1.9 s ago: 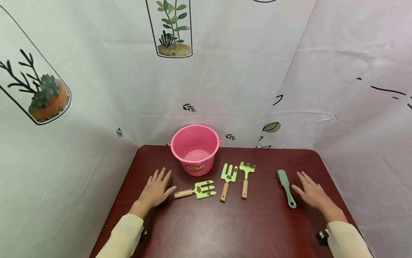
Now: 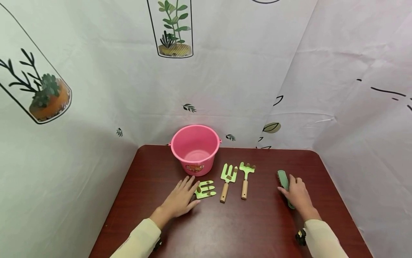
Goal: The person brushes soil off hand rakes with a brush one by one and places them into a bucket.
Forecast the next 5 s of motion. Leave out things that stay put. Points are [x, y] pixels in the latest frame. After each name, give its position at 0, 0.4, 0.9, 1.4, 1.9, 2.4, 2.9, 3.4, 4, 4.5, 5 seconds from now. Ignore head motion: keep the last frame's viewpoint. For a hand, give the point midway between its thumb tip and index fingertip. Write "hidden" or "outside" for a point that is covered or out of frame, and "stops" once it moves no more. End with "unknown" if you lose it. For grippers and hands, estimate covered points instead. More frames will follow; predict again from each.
green scrub brush: [285, 185] [285, 184] [284, 183] [284, 182] [279, 177] [281, 173] [282, 170] [282, 167] stops
left hand: [196, 194] [205, 193] [214, 188] [216, 185] [211, 187] [199, 188] [190, 189] [189, 192] stops
right hand: [285, 184] [285, 187] [285, 189] [286, 188] [282, 181] [285, 177] [286, 174] [285, 170] stops

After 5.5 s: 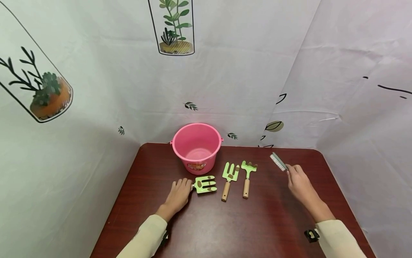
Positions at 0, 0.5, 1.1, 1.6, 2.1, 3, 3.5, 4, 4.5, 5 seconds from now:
green hand fork with wooden handle: [198, 186] [203, 183] [216, 183] [222, 178] [226, 175] [230, 173] [231, 169] stops
green scrub brush: [283, 166] [280, 166] [274, 168] [268, 167] [264, 166] [257, 170] [251, 170] [248, 171] [248, 170] [252, 167]
left hand: [188, 188] [193, 186] [206, 186] [212, 181] [217, 179] [221, 174] [221, 171] [224, 172] stops
right hand: [287, 169] [283, 170] [276, 171] [270, 171] [265, 170] [258, 173] [253, 173] [250, 174] [250, 173] [254, 170]

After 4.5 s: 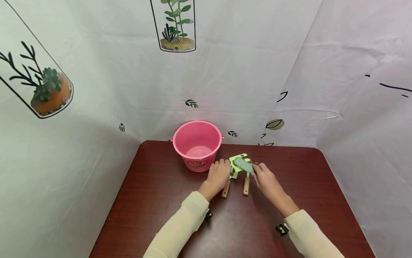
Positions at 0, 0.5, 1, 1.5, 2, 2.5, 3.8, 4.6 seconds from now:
green scrub brush: [248, 168] [252, 165] [255, 165] [256, 164] [260, 163] [265, 163] [248, 167] [250, 167]
right hand: [251, 171] [255, 168] [257, 168] [259, 167] [263, 166] [268, 166] [251, 172] [253, 171]

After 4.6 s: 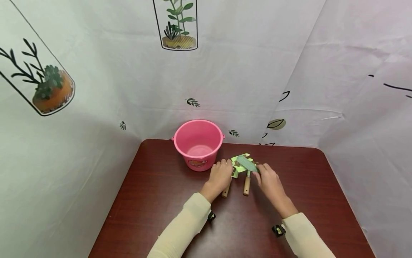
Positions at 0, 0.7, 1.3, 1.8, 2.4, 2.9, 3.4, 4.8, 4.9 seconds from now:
green scrub brush: [251, 167] [258, 165] [265, 163] [258, 164] [248, 169] [248, 169] [250, 168] [260, 166] [261, 166]
right hand: [254, 171] [260, 170] [268, 168] [260, 168] [251, 174] [252, 173] [254, 172] [264, 171] [265, 171]

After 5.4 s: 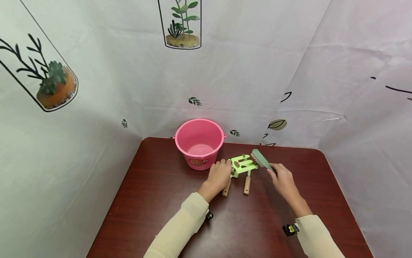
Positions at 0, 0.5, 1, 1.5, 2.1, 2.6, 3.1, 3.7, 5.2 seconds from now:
green scrub brush: [265, 163] [257, 165] [249, 169] [251, 168] [253, 168] [257, 166] [262, 166] [267, 164] [253, 168]
right hand: [268, 168] [259, 170] [252, 174] [254, 173] [257, 173] [259, 172] [266, 171] [270, 169] [256, 173]

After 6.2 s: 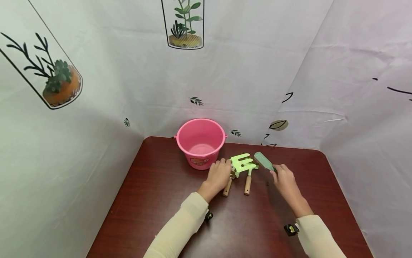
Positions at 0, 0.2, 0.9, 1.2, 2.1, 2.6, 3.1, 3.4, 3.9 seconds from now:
green scrub brush: [268, 165] [265, 165] [253, 170] [255, 169] [267, 167] [264, 167] [254, 167] [257, 168] [262, 169]
right hand: [270, 170] [269, 170] [257, 174] [258, 174] [271, 173] [267, 172] [257, 171] [259, 173] [265, 175]

